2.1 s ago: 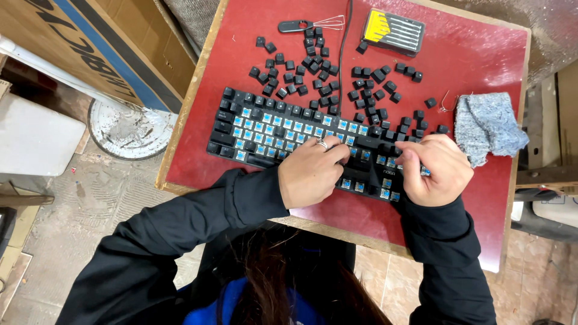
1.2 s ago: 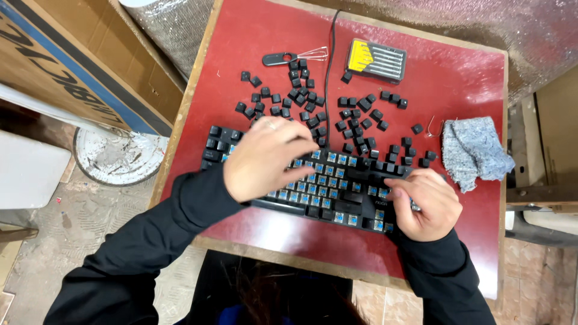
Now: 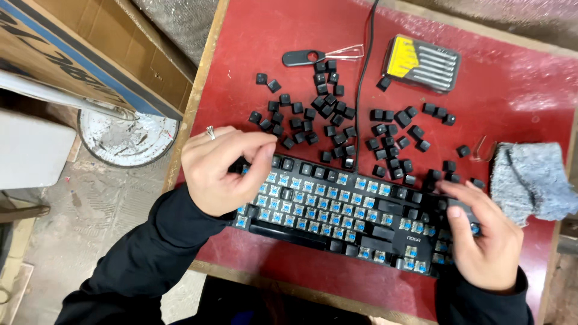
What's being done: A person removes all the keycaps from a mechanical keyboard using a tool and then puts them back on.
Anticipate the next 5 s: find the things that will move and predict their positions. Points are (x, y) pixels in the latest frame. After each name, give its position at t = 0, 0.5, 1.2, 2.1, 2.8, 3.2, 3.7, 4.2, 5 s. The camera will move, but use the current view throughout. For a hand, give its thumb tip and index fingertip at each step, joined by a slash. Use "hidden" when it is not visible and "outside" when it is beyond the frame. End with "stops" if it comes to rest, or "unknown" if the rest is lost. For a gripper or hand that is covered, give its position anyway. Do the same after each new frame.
black keycap: (325, 156) (325, 156) (325, 156) (341, 141) (446, 222) (441, 232) (439, 228) (434, 231) hidden
left hand: (269, 135)/(273, 141) (254, 135)/(257, 135) (309, 324)/(299, 319) outside (324, 317)/(330, 321) (326, 316)/(331, 317) (327, 320)/(331, 317) (331, 313)/(330, 312) (329, 295)/(331, 289)
right hand: (456, 203)/(447, 188) (439, 200)/(432, 182) (356, 165)/(356, 154) (341, 149)/(346, 136) (438, 238)/(447, 233) (437, 238)/(449, 234) (431, 237)/(440, 233) (430, 231)/(433, 231) (484, 196)/(492, 197)

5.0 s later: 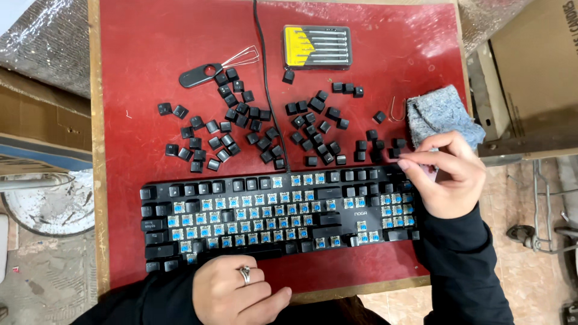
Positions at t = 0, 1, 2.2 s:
black keycap: (340, 160) (340, 160) (319, 157)
left hand: (286, 301)/(289, 293) (281, 303)/(281, 299) outside
right hand: (401, 155)/(406, 154) (380, 169)/(382, 165) (317, 162)/(317, 154)

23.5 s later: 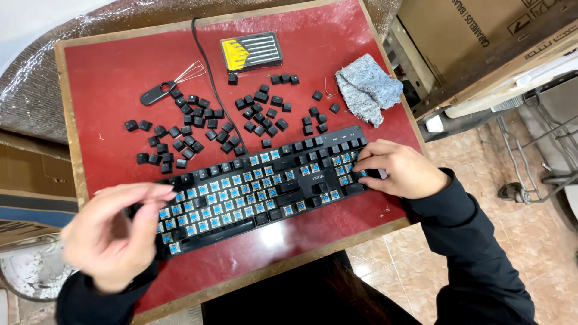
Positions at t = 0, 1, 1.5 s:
left hand: (145, 205)/(140, 193) (163, 189)/(150, 170) (153, 180)/(140, 165)

